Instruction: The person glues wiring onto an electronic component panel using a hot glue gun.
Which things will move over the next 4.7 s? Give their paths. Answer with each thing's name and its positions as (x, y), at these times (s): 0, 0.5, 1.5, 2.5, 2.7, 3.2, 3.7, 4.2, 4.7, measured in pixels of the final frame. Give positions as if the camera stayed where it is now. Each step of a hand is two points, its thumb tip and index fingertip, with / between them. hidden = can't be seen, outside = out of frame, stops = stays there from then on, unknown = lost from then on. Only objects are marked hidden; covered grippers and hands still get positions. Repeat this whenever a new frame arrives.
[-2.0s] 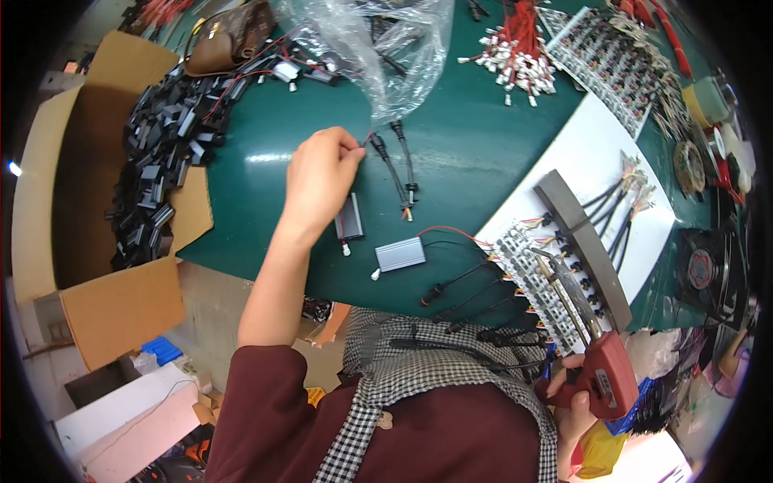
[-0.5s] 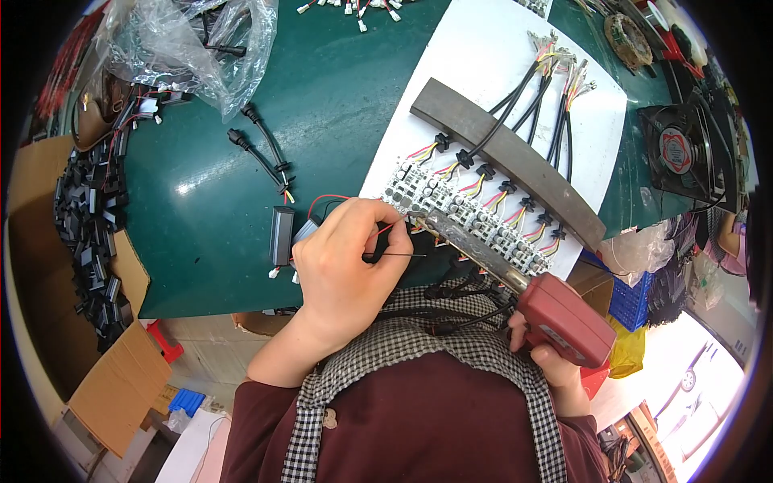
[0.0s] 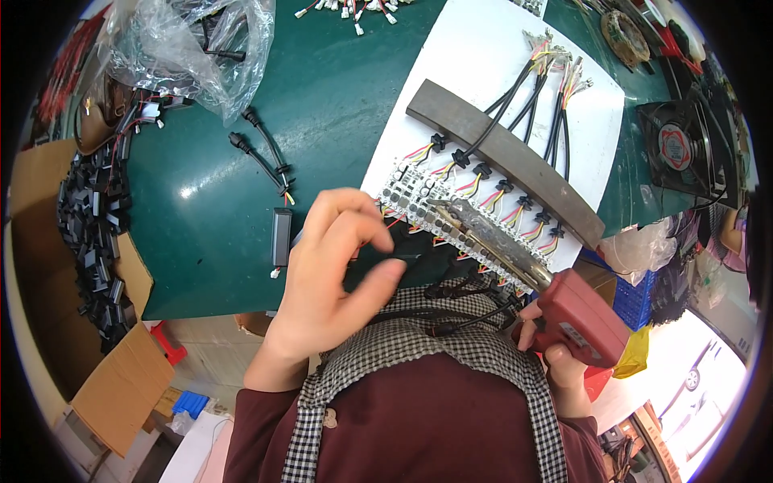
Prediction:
red soldering gun: (575, 314) (569, 318) (560, 326) (581, 300) (584, 303) (584, 315) (584, 327) (580, 329) (571, 330)
gray metal module with red and black wires: (150, 110) (150, 110) (150, 110) (155, 114) (139, 147) hidden hidden hidden hidden
left hand: (383, 244)/(374, 235) (392, 240)/(392, 233) (388, 234)/(388, 235) (131, 114)/(136, 120) (103, 150)/(101, 136) (373, 268)/(369, 259) (404, 250)/(401, 248) (404, 249)/(402, 241) (404, 249)/(394, 239)
right hand: (550, 355)/(543, 277) (536, 362)/(540, 279) (513, 366)/(537, 284) (557, 339)/(546, 289) (567, 337)/(554, 283) (556, 354)/(549, 282) (560, 367)/(554, 288) (551, 368)/(550, 286) (535, 369)/(546, 291)

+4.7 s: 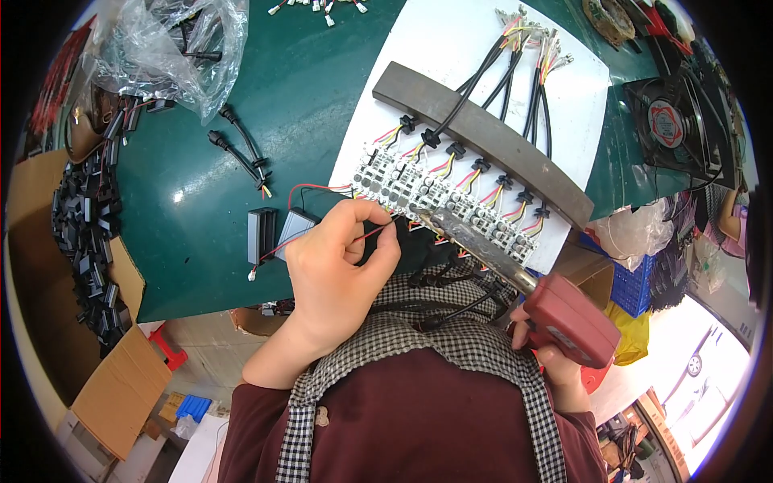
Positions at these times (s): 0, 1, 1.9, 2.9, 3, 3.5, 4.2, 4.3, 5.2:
red soldering gun: (565, 316) (561, 312) (569, 315) (558, 320) (558, 323) (595, 303) (586, 292) (587, 293) (588, 317)
gray metal module with red and black wires: hidden hidden hidden hidden hidden hidden (133, 100) (126, 106) (273, 283)
left hand: (387, 234)/(376, 225) (383, 234)/(383, 227) (388, 237)/(385, 234) (394, 238)/(385, 243) (392, 237)/(387, 237) (416, 236)/(402, 237) (154, 116)/(151, 112) (142, 120)/(138, 116) (395, 244)/(392, 231)
right hand: (528, 358)/(539, 276) (523, 353)/(534, 274) (535, 362)/(540, 274) (521, 352)/(538, 279) (517, 359)/(538, 279) (568, 341)/(563, 281) (563, 327)/(563, 267) (567, 330)/(564, 269) (557, 357)/(565, 274)

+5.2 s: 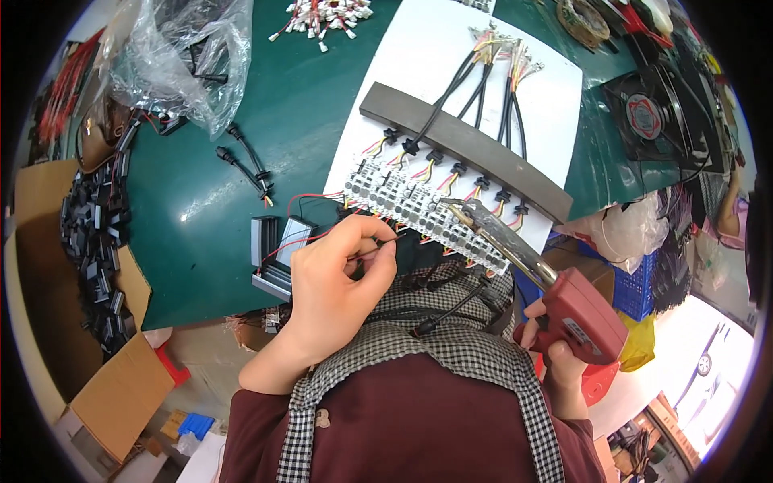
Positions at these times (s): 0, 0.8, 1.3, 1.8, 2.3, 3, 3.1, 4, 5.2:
red soldering gun: (579, 312) (568, 323) (559, 320) (557, 319) (568, 322) (564, 325) (564, 326) (557, 325) (586, 296)
gray metal module with red and black wires: (173, 124) (173, 124) (173, 124) (173, 124) (173, 124) (173, 124) (173, 124) (173, 124) (181, 143)
left hand: (386, 249)/(382, 236) (396, 243)/(386, 239) (402, 245)/(395, 242) unknown
right hand: (549, 352)/(554, 273) (537, 362)/(542, 280) (528, 361)/(533, 284) (526, 359)/(531, 283) (543, 362)/(534, 286) (535, 366)/(543, 285) (535, 366)/(543, 285) (521, 360)/(535, 289) (565, 337)/(560, 280)

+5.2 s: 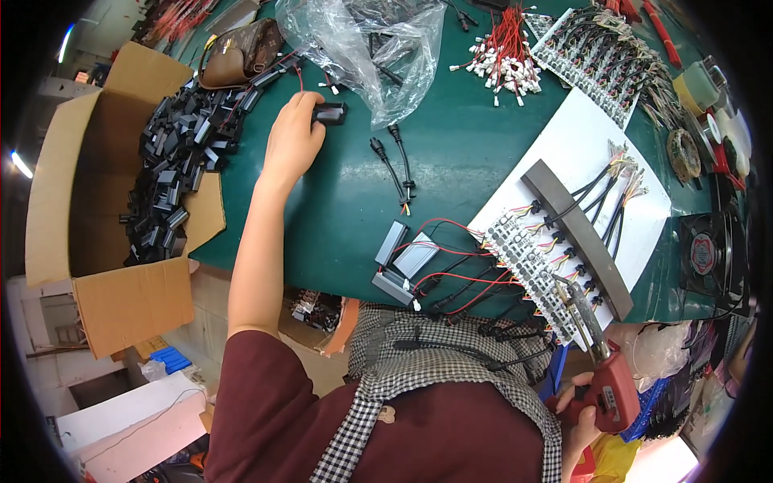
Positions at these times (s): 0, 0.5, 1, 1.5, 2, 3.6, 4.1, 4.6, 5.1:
red soldering gun: (611, 384) (613, 386) (613, 390) (610, 395) (600, 408) (587, 406) (591, 408) (590, 410) (583, 411)
gray metal module with red and black wires: (329, 114) (328, 120) (318, 118) (295, 307) hidden hidden hidden hidden hidden
left hand: (312, 122)/(318, 96) (307, 122)/(315, 107) (296, 106)/(300, 98) (279, 290)/(270, 277) (501, 308)/(514, 305) (503, 316)/(521, 311) (504, 315)/(522, 310) (506, 312)/(523, 306) (502, 311)/(521, 303)
right hand: (587, 411)/(594, 367) (590, 411)/(595, 368) (590, 414)/(598, 369) (584, 420)/(591, 368) (575, 434)/(582, 379) (556, 426)/(579, 373) (558, 431)/(583, 373) (560, 433)/(584, 375) (551, 430)/(577, 378)

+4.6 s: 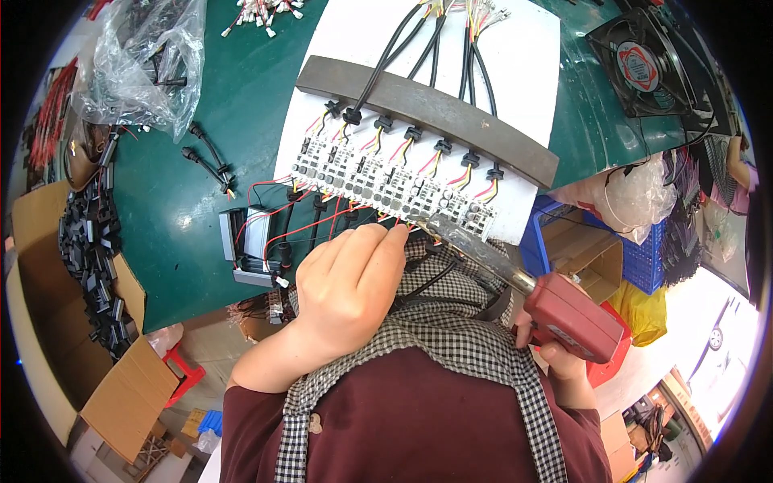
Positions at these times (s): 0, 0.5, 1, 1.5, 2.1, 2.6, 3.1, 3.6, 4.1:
red soldering gun: (568, 314) (561, 316) (559, 320) (580, 308) (600, 279) (600, 276) (601, 276) (603, 288) (590, 307)
gray metal module with red and black wires: hidden hidden hidden hidden (139, 119) (147, 120) (154, 183) (182, 186) (221, 331)
left hand: (388, 242)/(398, 228) (383, 243)/(393, 227) (384, 245)/(394, 229) (386, 253)/(395, 232) (129, 133)/(136, 136) (139, 117)/(141, 122) (124, 184)/(122, 164) (103, 180)/(110, 165) (323, 283)/(334, 265)
right hand: (537, 357)/(544, 270) (525, 354)/(538, 275) (520, 363)/(535, 281) (544, 341)/(547, 281) (581, 312)/(581, 250) (578, 306)/(581, 249) (580, 309)/(584, 248) (578, 320)/(584, 256) (561, 347)/(554, 273)

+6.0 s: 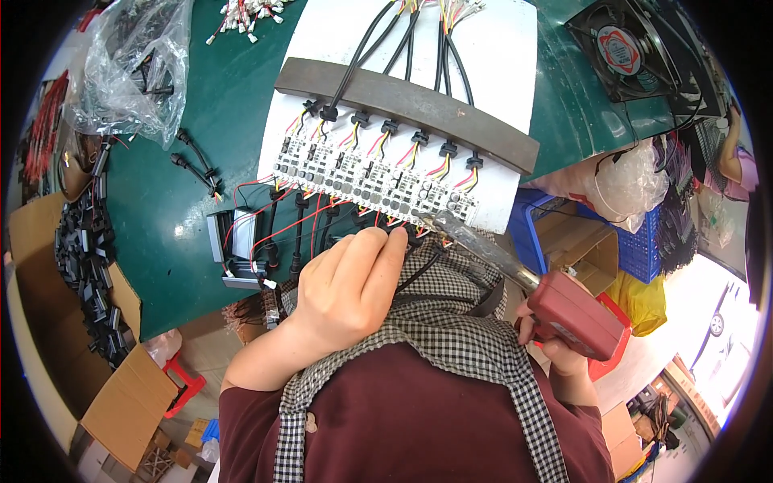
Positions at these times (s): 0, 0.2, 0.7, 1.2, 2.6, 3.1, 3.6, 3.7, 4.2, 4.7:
red soldering gun: (570, 312) (573, 312) (570, 314) (569, 314) (576, 312) (580, 311) (585, 304) (583, 298) (602, 275) (605, 277)
right hand: (537, 348)/(548, 269) (541, 351)/(551, 266) (542, 351)/(550, 270) (537, 350)/(548, 271) (545, 351)/(552, 269) (552, 353)/(553, 264) (556, 347)/(558, 259) (549, 340)/(550, 272) (588, 307)/(580, 252) (589, 309)/(583, 253)

